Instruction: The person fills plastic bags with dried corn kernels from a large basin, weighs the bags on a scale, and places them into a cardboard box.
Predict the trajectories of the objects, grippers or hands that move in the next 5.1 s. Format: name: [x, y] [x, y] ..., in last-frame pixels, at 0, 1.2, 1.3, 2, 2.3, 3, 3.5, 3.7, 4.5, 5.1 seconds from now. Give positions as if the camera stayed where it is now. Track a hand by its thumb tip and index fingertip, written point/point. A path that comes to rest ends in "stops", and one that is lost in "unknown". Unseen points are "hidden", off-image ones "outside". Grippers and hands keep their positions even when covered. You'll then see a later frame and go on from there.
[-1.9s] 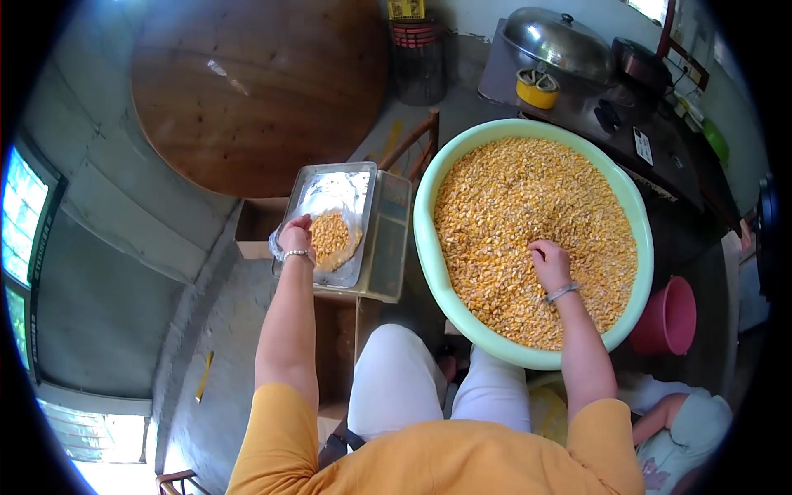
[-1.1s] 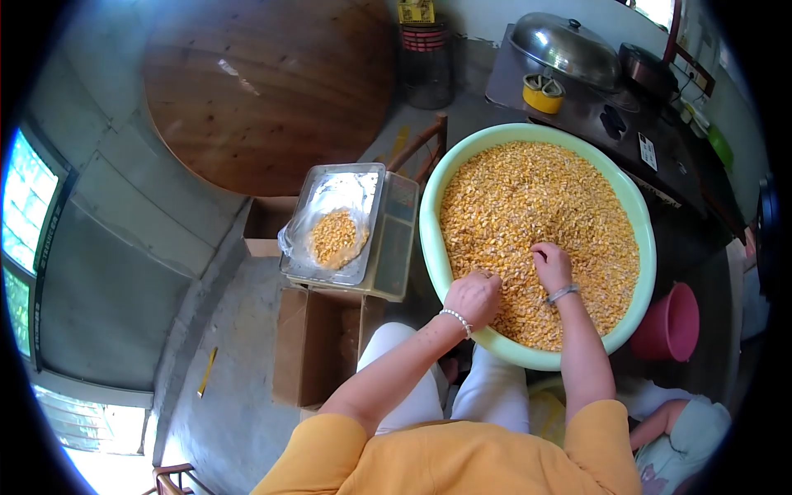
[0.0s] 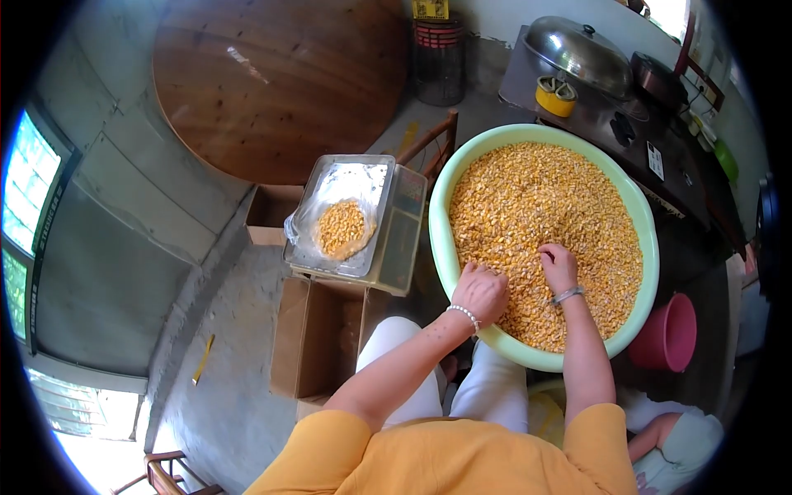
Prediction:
clear plastic bag of corn kernels: [340, 228] [340, 228] [340, 228] [340, 228] [340, 228] [340, 228] [355, 231] [355, 229] [445, 200] [516, 249]
left hand: [506, 288]/[496, 291] [459, 338]/[480, 316] [459, 337]/[479, 315] [458, 338]/[480, 315] [438, 323]/[448, 311] [304, 230]/[297, 239] [365, 199]/[355, 215] [362, 199]/[357, 208] [417, 128]/[422, 123] [507, 209]/[499, 203]

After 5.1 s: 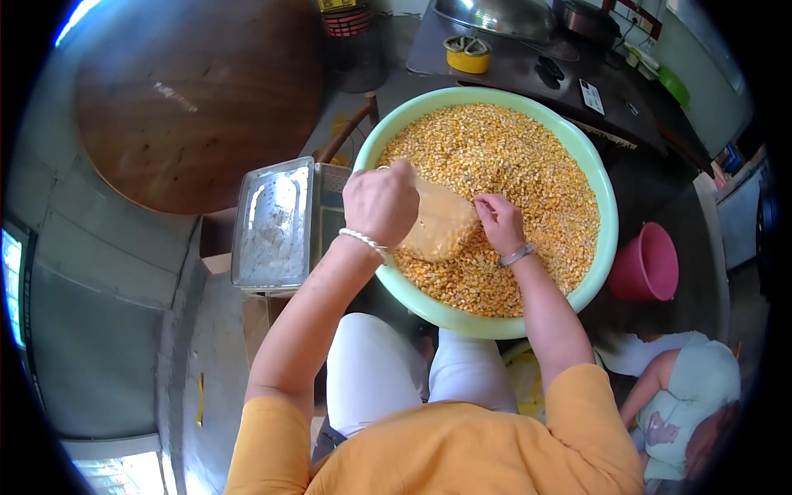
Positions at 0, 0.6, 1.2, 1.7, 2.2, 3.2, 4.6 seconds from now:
clear plastic bag of corn kernels: [436, 223] [442, 240] [476, 287] [490, 284] [495, 291] [495, 286] [479, 293]
left hand: [411, 184]/[401, 180] [460, 193]/[457, 179] [492, 246]/[502, 241] [512, 257]/[514, 193] [487, 260]/[481, 239] [474, 253]/[483, 240] [448, 237]/[457, 236]
right hand: [478, 204]/[477, 198] [462, 213]/[452, 219] [482, 227]/[478, 232] [507, 233]/[492, 251] [487, 239]/[480, 252] [493, 257]/[487, 252] [514, 271]/[511, 263]

